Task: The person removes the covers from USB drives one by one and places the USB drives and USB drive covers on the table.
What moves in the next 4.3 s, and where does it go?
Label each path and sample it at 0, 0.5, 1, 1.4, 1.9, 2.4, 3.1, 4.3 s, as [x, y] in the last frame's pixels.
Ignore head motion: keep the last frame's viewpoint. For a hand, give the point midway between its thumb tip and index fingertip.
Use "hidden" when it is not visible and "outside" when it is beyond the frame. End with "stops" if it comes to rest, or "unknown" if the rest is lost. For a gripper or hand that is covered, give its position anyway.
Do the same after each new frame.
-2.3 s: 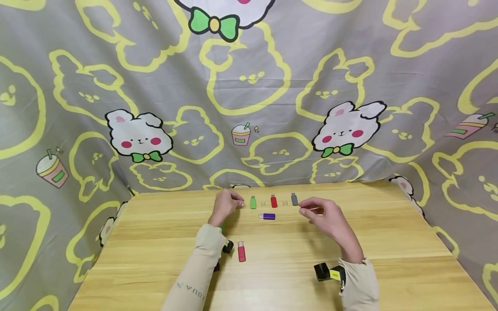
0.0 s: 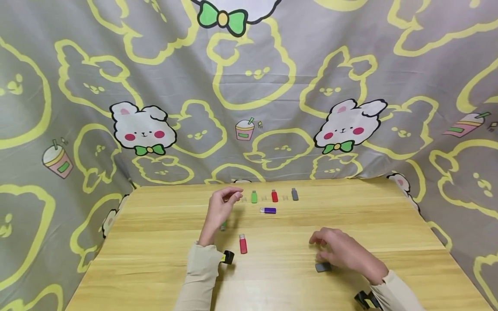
gray USB drive: [323, 267] [323, 267] [318, 255] [308, 227] [290, 207] [278, 198] [274, 201] [271, 207]
clear USB cap: hidden hidden hidden hidden [290, 215] [273, 204] [265, 201] [263, 206]
left hand: [241, 193] [241, 194] [243, 195] [247, 197] [254, 198] [263, 201] [267, 204] [266, 206]
right hand: [313, 255] [321, 271] [317, 259] [306, 229] [288, 206] [278, 196] [273, 203] [272, 209]

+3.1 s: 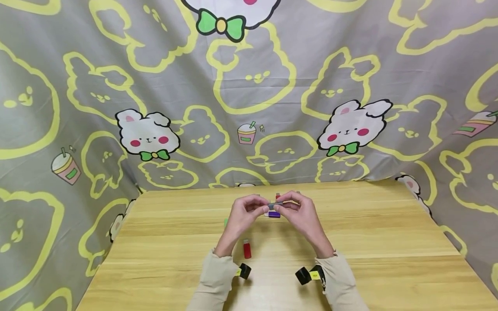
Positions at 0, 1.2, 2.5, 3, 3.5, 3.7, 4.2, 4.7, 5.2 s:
gray USB drive: [276, 205] [273, 211] [301, 204] [279, 198] [251, 195] [245, 197] [239, 201] stops
clear USB cap: [268, 206] [266, 211] [241, 200] [238, 200] [232, 199] [230, 199] [225, 199] stops
left hand: [270, 208] [269, 210] [242, 200] [238, 201] [231, 199] [230, 199] [225, 199] stops
right hand: [276, 207] [275, 213] [304, 203] [281, 198] [251, 194] [245, 195] [239, 198] [240, 199] [245, 191]

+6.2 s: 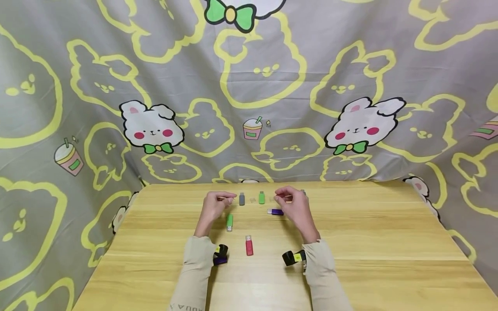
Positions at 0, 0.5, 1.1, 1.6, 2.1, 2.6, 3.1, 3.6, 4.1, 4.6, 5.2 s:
purple USB drive: [276, 212] [276, 212] [276, 212] [276, 212] [276, 211] [275, 213] [278, 205] [269, 203] [266, 205] [266, 207] [282, 204]
clear USB cap: [269, 212] [269, 212] [269, 212] [269, 212] [270, 211] [269, 211] [272, 203] [263, 202] [259, 205] [260, 206] [241, 199]
left hand: [233, 199] [235, 200] [234, 199] [231, 196] [235, 198] [238, 199] [245, 201] [259, 204] [262, 204] [261, 206] [242, 200]
right hand: [275, 196] [277, 202] [278, 202] [278, 204] [275, 211] [274, 215] [276, 208] [270, 204] [265, 206] [266, 208] [282, 206]

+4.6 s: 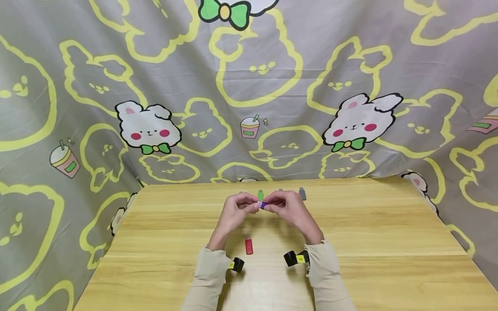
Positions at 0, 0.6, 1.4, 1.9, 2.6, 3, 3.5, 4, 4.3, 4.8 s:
purple USB drive: [265, 206] [281, 202] [304, 202] [309, 209] [309, 213] stops
clear USB cap: [258, 205] [240, 198] [247, 201] [249, 202] [251, 204] [258, 206] [280, 211] [298, 210] [301, 213] [301, 214]
left hand: [260, 204] [240, 199] [248, 202] [250, 203] [251, 205] [259, 208] [281, 213] [300, 210] [302, 214] [303, 215]
right hand: [265, 207] [281, 205] [306, 199] [311, 207] [311, 211] [313, 213] [319, 197] [325, 190] [326, 192] [325, 195]

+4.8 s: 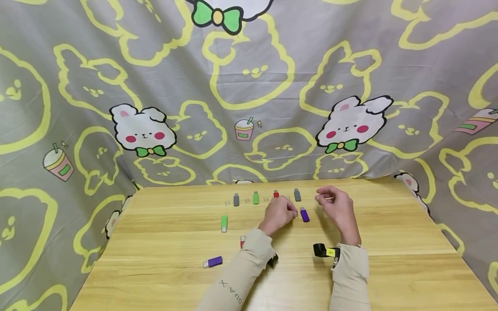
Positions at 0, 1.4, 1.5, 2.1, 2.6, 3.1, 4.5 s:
red USB drive: [243, 244] [243, 244] [243, 244] [243, 244] [243, 244] hidden [270, 211]
left hand: [298, 215] [244, 190] [240, 190] [220, 191] [216, 192] [216, 192] [235, 196]
right hand: [319, 195] [308, 194] [305, 195] [277, 208] [246, 229] [240, 246] [269, 216]

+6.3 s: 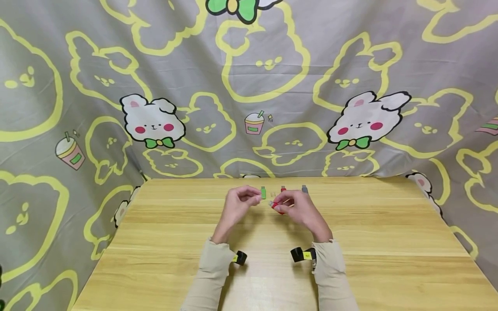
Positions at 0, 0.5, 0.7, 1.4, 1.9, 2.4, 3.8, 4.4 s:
red USB drive: [277, 206] [292, 203] [292, 204] [287, 213] stops
clear USB cap: [259, 198] [254, 195] [255, 195] [257, 197] [259, 199] [268, 202] [279, 213] [279, 214]
left hand: [261, 198] [254, 195] [256, 196] [258, 198] [259, 199] [268, 204] [280, 211] [255, 193]
right hand: [275, 207] [291, 202] [292, 201] [287, 211] [288, 212] [293, 200] [307, 196] [296, 195]

